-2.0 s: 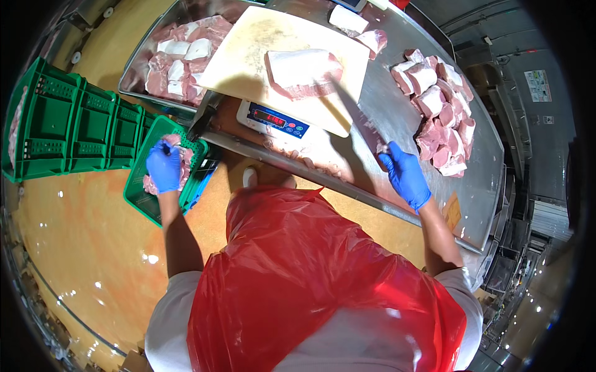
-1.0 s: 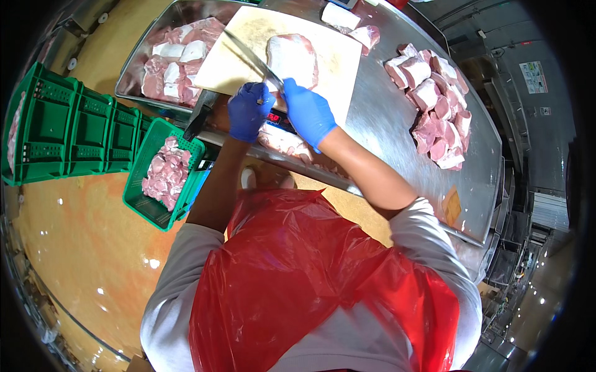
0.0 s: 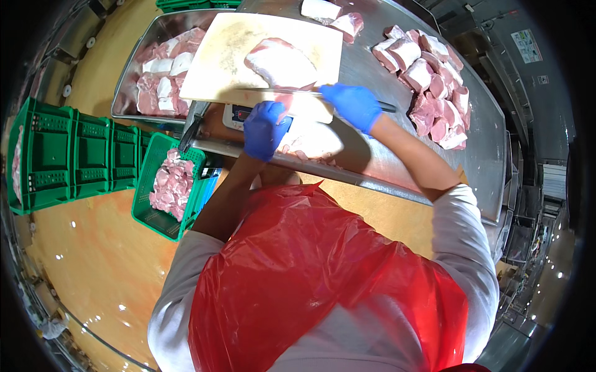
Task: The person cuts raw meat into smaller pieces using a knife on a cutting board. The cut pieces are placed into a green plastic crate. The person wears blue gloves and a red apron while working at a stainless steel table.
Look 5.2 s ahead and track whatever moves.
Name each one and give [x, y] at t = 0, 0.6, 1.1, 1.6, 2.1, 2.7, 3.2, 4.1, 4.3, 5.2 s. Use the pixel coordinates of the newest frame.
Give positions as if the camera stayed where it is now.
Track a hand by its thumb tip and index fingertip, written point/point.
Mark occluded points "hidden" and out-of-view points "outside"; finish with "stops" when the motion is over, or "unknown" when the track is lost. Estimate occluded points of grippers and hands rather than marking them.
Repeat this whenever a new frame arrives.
large black-handled knife: [305, 91] [388, 55] [319, 56] [276, 9] [423, 179] [417, 219] [425, 195] [351, 100] [283, 64] [264, 77]
pork chunk with white fat cap: [281, 64] [281, 64] [278, 68] [171, 60] hidden hidden hidden hidden hidden hidden
rounded pork chunk with pink face: hidden hidden hidden hidden [425, 44] [416, 70] [393, 106] [262, 57] [260, 56] [271, 58]
small pink pork trimming: [284, 102] [163, 181] hidden hidden hidden hidden hidden hidden hidden hidden
left hand: [287, 121]/[286, 111] [153, 181]/[148, 173] [169, 199]/[168, 194] [160, 174]/[157, 168] [370, 93]/[378, 79] [416, 85]/[415, 59] [390, 104]/[390, 99] [261, 95]/[252, 76] [259, 89]/[252, 75] [236, 111]/[232, 107]
right hand: [332, 100]/[321, 92] [385, 63]/[380, 65] [318, 64]/[312, 62] [275, 17]/[270, 16] [417, 182]/[411, 184] [411, 221]/[407, 220] [419, 200]/[415, 200] [346, 121]/[347, 122] [299, 89]/[307, 87] [291, 90]/[291, 84]

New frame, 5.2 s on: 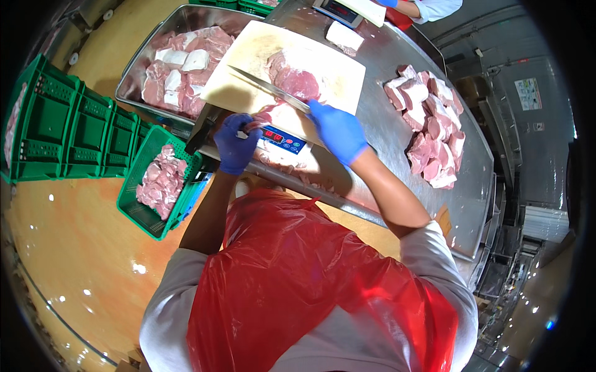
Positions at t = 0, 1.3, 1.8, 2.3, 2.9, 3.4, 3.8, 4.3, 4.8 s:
large black-handled knife: [290, 99] [356, 65] [278, 86] [305, 104] [354, 130] [354, 65] [289, 68] [340, 148] [284, 108]
small fatty pork trimming: hidden hidden hidden [267, 97] [157, 173] hidden hidden hidden hidden
left hand: [254, 126]/[251, 121] [257, 105]/[251, 101] [272, 95]/[266, 98] [267, 100]/[263, 94] [157, 164]/[152, 156] [267, 78]/[269, 76] [271, 98]/[270, 92] [243, 96]/[237, 95] [264, 104]/[255, 100]
right hand: [314, 117]/[314, 111] [350, 80]/[347, 79] [288, 111]/[294, 101] [328, 141]/[329, 132] [361, 162]/[365, 156] [345, 75]/[342, 75] [293, 102]/[300, 97] [374, 181]/[372, 166] [302, 135]/[303, 125]

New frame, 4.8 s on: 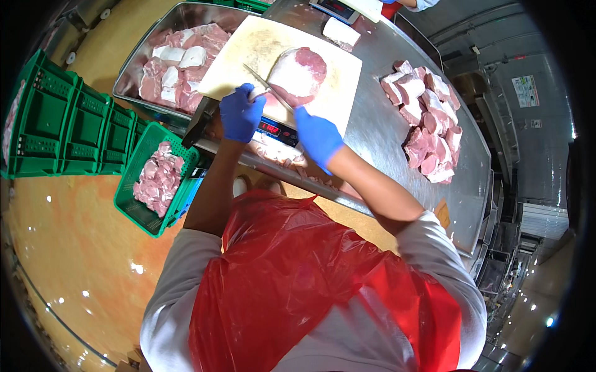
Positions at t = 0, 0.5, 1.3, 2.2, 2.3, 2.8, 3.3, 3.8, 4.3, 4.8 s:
large black-handled knife: [282, 100] [356, 100] [318, 99] [329, 100] [348, 103] [308, 104] [390, 110] [378, 98] [324, 62] [365, 79]
rounded pork chunk with pink face: [297, 76] [297, 76] [297, 76] [297, 76] [297, 76] [297, 76] [297, 76] [297, 76] [270, 88] [153, 82]
pink pork slice: [266, 100] [160, 164] hidden hidden hidden hidden hidden hidden hidden hidden
pale pork slice: hidden hidden [292, 99] [300, 108] [299, 112] [287, 116] [164, 162] hidden hidden hidden
left hand: [262, 96]/[253, 92] [156, 167]/[150, 151] [273, 140]/[276, 130] [298, 128]/[299, 118] [295, 130]/[296, 120] [284, 138]/[283, 130] [162, 164]/[160, 152] [278, 26]/[280, 23] [265, 76]/[249, 67] [162, 68]/[165, 73]
right hand: [300, 126]/[301, 116] [359, 124]/[364, 121] [338, 116]/[342, 109] [350, 109]/[344, 104] [380, 110]/[376, 105] [328, 115]/[328, 108] [397, 126]/[398, 126] [373, 105]/[363, 103] [311, 74]/[307, 66] [354, 99]/[343, 93]

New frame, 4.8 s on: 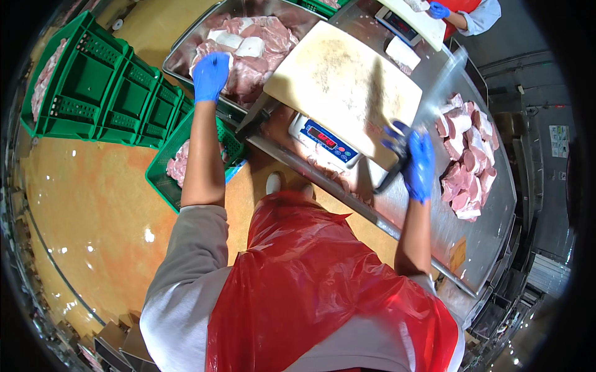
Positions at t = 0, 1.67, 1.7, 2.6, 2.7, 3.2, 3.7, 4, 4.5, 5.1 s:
large black-handled knife: [427, 113] [440, 225] [441, 220] [400, 101] [390, 101] [333, 89] [421, 131] [428, 120] [436, 167] [362, 105]
lean pink pork chunk: [453, 182] [436, 134] [431, 122] [350, 77] [349, 77] [349, 79] [349, 79] [354, 82] [372, 95] [362, 95]
small pork scrap: hidden hidden hidden hidden hidden [328, 96] [207, 149] hidden hidden hidden
left hand: [224, 56]/[225, 61] [424, 134]/[429, 102] [420, 124]/[423, 89] [339, 102]/[342, 87] [337, 102]/[340, 89] [331, 107]/[330, 100] [202, 144]/[203, 139] [382, 76]/[351, 46] [338, 87]/[351, 93] [331, 97]/[326, 97]
right hand: [414, 131]/[404, 121] [433, 230]/[429, 227] [433, 226]/[429, 223] [393, 125]/[393, 128] [387, 129]/[391, 132] [349, 110]/[353, 104] [417, 163]/[419, 162] [419, 143]/[415, 145] [426, 184]/[423, 185] [365, 136]/[372, 133]

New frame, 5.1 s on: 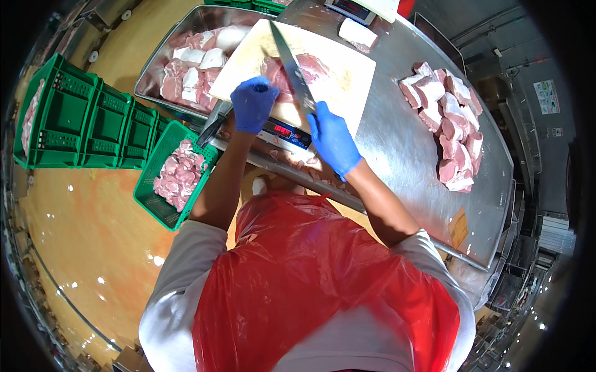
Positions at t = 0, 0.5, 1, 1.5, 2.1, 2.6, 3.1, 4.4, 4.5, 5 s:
large black-handled knife: [301, 87] [303, 123] [273, 80] [344, 123] [314, 96] [295, 69] [305, 89] [349, 144] [357, 134] [356, 115]
lean pink pork chunk: [296, 76] [287, 78] [287, 78] [287, 78] [304, 84] [305, 78] [302, 81] [306, 85] stops
lean pork slice: hidden [268, 98] [265, 101] [203, 102] hidden hidden hidden hidden hidden hidden
narrow pork strip: hidden hidden hidden hidden hidden hidden [279, 86] [198, 121] [162, 144] hidden
left hand: [273, 87]/[270, 89] [252, 92]/[253, 97] [264, 110]/[262, 96] [204, 113]/[199, 101] [284, 96]/[282, 92] [293, 92]/[285, 94] [278, 90]/[271, 87] [191, 128]/[185, 124] [166, 148]/[162, 145] [166, 128]/[164, 120]
right hand: [310, 117]/[318, 113] [320, 148]/[320, 138] [289, 110]/[293, 102] [346, 156]/[354, 152] [321, 125]/[327, 123] [302, 94]/[307, 90] [328, 127]/[330, 118] [380, 176]/[379, 166] [377, 160]/[376, 147] [375, 137]/[377, 132]

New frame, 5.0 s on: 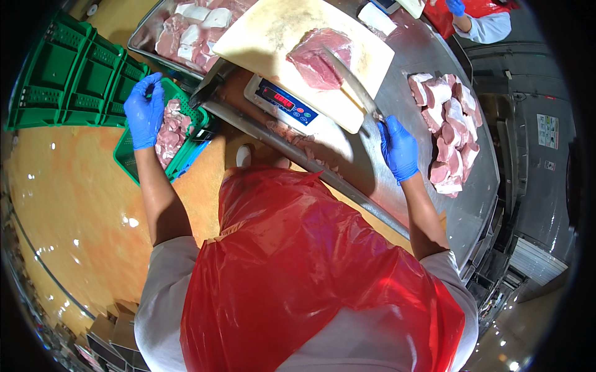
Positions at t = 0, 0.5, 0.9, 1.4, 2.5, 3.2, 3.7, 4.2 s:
large black-handled knife: [366, 100] [432, 81] [418, 206] [401, 223] [419, 158] [300, 57] [343, 122] [301, 83]
lean pink pork chunk: [321, 59] [306, 46] outside hidden hidden hidden hidden hidden
long fat-covered pork chunk: [437, 93] [437, 93] [437, 93] [440, 91] [338, 46] [319, 47] stops
pork end trimming: hidden hidden hidden hidden hidden hidden [284, 71] [273, 67]
left hand: [157, 84]/[156, 75] [332, 54]/[330, 24] outside [429, 104]/[430, 84] [327, 64]/[320, 25] [287, 72]/[288, 64] [266, 78]/[263, 76] [259, 74]/[258, 73]
right hand: [382, 126]/[385, 121] [410, 106]/[413, 99] [405, 212]/[404, 210] [390, 230]/[387, 230] [408, 175]/[406, 176] [312, 88]/[319, 86] [361, 159]/[365, 148] [319, 112]/[322, 104]

